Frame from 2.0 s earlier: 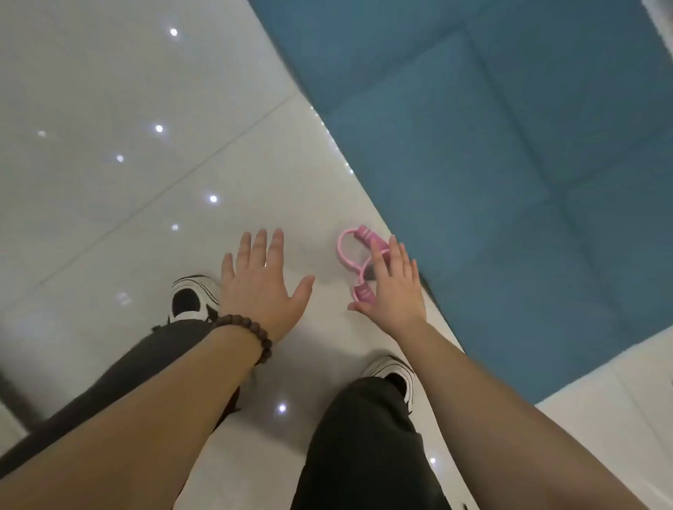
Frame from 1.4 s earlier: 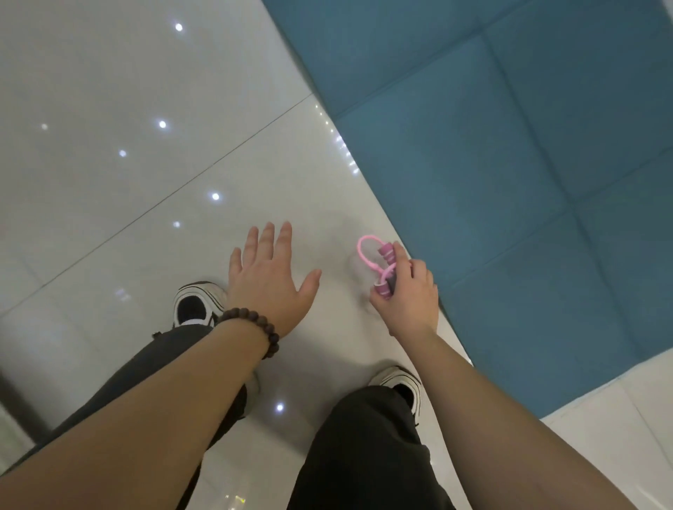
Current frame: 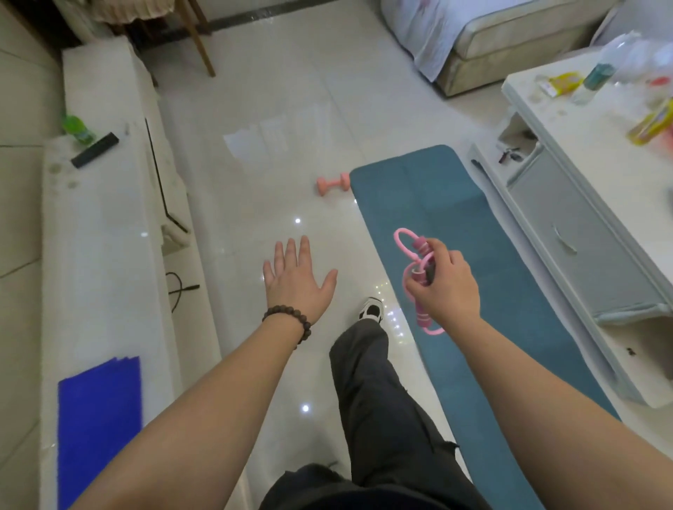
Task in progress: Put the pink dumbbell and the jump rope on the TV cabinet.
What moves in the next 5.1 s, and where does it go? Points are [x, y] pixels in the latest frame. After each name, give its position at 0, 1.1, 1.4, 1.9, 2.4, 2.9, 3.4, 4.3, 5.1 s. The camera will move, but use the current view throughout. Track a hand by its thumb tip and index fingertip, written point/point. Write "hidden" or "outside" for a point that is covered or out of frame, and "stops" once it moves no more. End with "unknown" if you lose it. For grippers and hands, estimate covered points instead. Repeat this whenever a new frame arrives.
pink jump rope: [421, 278] [361, 92] [341, 101] [345, 167] [349, 200] [347, 175] [344, 41] outside outside
pink dumbbell: [333, 184] [333, 184] [333, 184] [333, 184] [336, 184] [329, 163] [295, 35] outside outside
left hand: [330, 266]/[300, 235] [316, 62]/[313, 47] [314, 72]/[316, 61] [327, 147]/[329, 137] [333, 188]/[333, 185] [324, 165]/[323, 165] [291, 43]/[288, 40] outside outside
right hand: [410, 272]/[425, 246] [360, 84]/[376, 81] [339, 97]/[358, 95] [342, 164]/[357, 164] [346, 198]/[359, 196] [344, 172]/[357, 169] [340, 35]/[355, 27] outside outside

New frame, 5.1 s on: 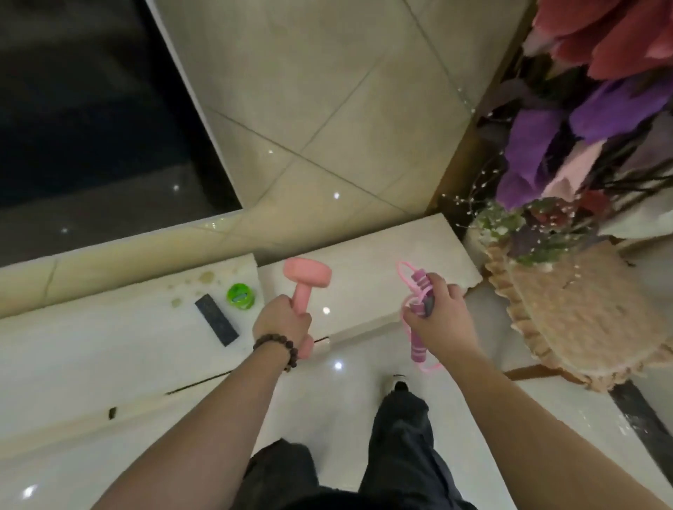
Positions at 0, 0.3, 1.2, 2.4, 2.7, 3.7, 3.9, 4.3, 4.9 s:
pink jump rope: [420, 309] [407, 272] [346, 284] [319, 285] [311, 285] [309, 287] stops
pink dumbbell: [302, 302] [314, 307] [290, 299] [282, 289] stops
left hand: [301, 313]/[297, 313] [319, 315]/[315, 319] [291, 300]/[288, 306] [298, 306]/[271, 306] [298, 304]/[270, 304] [300, 303]/[271, 304] [300, 304]/[270, 304] [300, 302]/[272, 302] [308, 304]/[271, 303]
right hand: [409, 302]/[427, 271] [395, 276]/[398, 246] [342, 290]/[342, 270] [310, 287]/[318, 271] [313, 287]/[321, 265] [315, 294]/[321, 273] [313, 294]/[314, 278] [317, 291]/[322, 267] [344, 280]/[339, 254]

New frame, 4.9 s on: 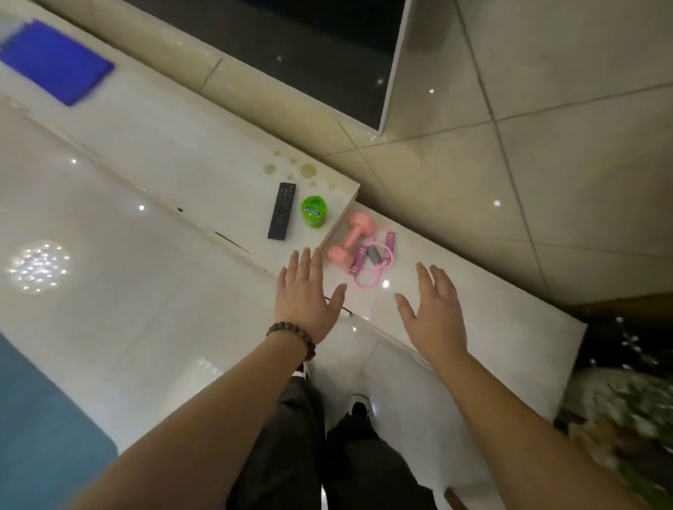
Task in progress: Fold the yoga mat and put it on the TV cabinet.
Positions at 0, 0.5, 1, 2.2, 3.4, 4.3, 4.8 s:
blue and green yoga mat: [42, 436] [42, 436] [42, 436] [42, 436] [42, 436] [42, 436] outside
left hand: [342, 279]/[313, 244] [247, 316]/[201, 289] [9, 414]/outside outside outside outside outside
right hand: [399, 291]/[421, 262] [346, 298]/[361, 261] [122, 320]/[130, 281] outside outside outside outside

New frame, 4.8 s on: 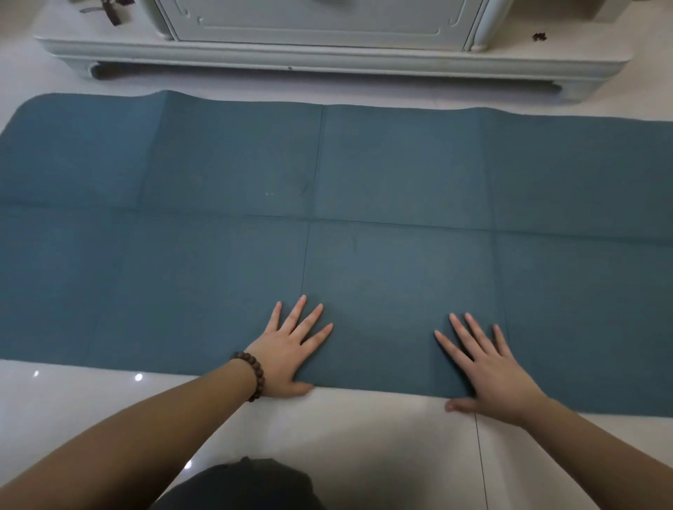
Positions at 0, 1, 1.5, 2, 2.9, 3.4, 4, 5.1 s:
blue and green yoga mat: [363, 231] [365, 167] [373, 168] [369, 180] [374, 217] [382, 261] [380, 243] [383, 252]
left hand: [318, 381]/[331, 318] [293, 92]/[308, 77] [327, 161]/[324, 106] [332, 218]/[326, 182] [273, 278]/[319, 242] [337, 359]/[345, 301] [425, 318]/[431, 287] [233, 290]/[216, 241]
right hand: [445, 409]/[441, 335] [522, 102]/[508, 87] [461, 150]/[460, 103] [403, 231]/[419, 187] [450, 274]/[409, 242] [476, 346]/[443, 286] [587, 287]/[561, 250] [284, 310]/[280, 249]

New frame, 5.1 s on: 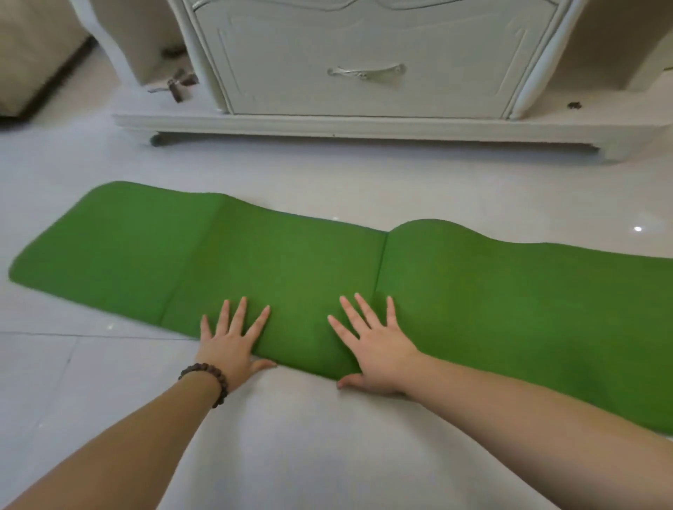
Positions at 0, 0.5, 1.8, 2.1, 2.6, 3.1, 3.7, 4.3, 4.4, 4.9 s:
blue and green yoga mat: [426, 310] [428, 314] [380, 306] [352, 311] [394, 323] [414, 346] stops
left hand: [278, 355]/[264, 302] [193, 349]/[243, 304] [170, 342]/[156, 305] [171, 346]/[155, 312] [174, 346]/[155, 312] [332, 319]/[308, 269] [428, 404]/[419, 324] [622, 414]/[571, 370] [621, 414]/[573, 366] outside
right hand: [336, 382]/[331, 312] [341, 395]/[338, 340] [155, 339]/[150, 307] [150, 300]/[139, 284] [215, 265]/[215, 245] [448, 299]/[448, 256] [552, 319]/[548, 288] [596, 305]/[595, 278] [627, 332]/[626, 302] outside

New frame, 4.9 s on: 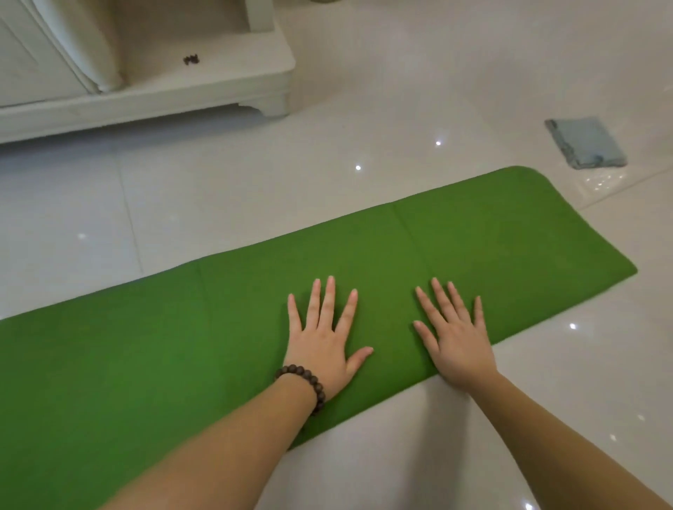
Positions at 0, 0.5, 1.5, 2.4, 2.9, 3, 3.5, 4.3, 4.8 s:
left hand: [374, 342]/[354, 287] [389, 326]/[354, 285] [386, 325]/[352, 282] [245, 328]/[213, 265] unknown
right hand: [418, 319]/[422, 287] [412, 233]/[414, 207] [486, 287]/[526, 268] [407, 288]/[432, 237] unknown

